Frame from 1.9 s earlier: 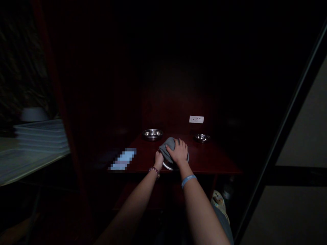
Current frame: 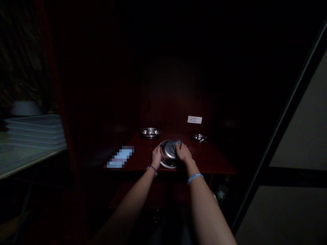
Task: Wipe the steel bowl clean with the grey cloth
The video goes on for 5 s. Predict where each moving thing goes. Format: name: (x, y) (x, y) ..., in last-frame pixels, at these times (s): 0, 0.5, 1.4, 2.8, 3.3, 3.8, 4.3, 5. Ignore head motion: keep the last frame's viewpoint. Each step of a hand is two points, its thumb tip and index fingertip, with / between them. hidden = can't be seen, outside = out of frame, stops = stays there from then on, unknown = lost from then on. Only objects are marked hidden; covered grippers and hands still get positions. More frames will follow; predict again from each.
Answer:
grey cloth: (178, 146) (179, 145) hidden (166, 144) (176, 145) (186, 147) (184, 153) (174, 154)

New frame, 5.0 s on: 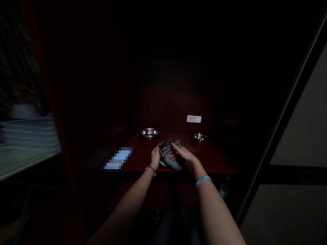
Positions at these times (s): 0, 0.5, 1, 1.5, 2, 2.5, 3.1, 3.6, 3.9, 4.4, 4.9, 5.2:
grey cloth: (173, 154) (171, 152) (168, 148) (167, 149) (169, 148) (174, 146) (180, 153) (190, 152) (196, 151) (187, 154) (183, 159) (180, 159)
right hand: (172, 143)/(169, 154) (170, 156)/(165, 151) (167, 160)/(162, 149) (161, 154)/(162, 144) (162, 149)/(166, 142) (173, 144)/(177, 141) (179, 148)/(183, 147) unknown

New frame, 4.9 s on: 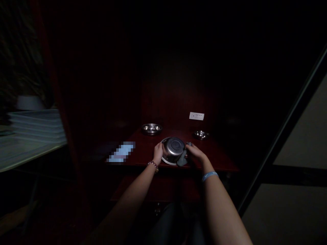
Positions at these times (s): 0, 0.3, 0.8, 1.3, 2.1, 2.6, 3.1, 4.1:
grey cloth: (184, 156) (182, 155) (176, 153) (171, 141) (171, 140) (169, 139) (169, 141) (178, 144)
right hand: (184, 148)/(184, 147) (182, 148)/(182, 147) (174, 144)/(175, 142) (170, 145)/(168, 141) (164, 149)/(165, 136) (162, 147)/(161, 140) (162, 149)/(161, 140) (181, 140)/(182, 139)

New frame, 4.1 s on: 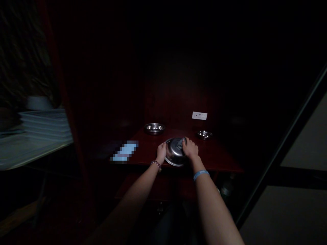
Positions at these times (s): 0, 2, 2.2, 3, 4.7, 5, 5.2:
grey cloth: (181, 144) hidden (182, 141) (184, 142) (171, 141) (168, 143) (166, 144)

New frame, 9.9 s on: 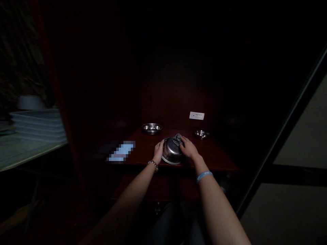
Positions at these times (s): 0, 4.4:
right hand: (180, 145)/(180, 136) (180, 144)/(187, 138)

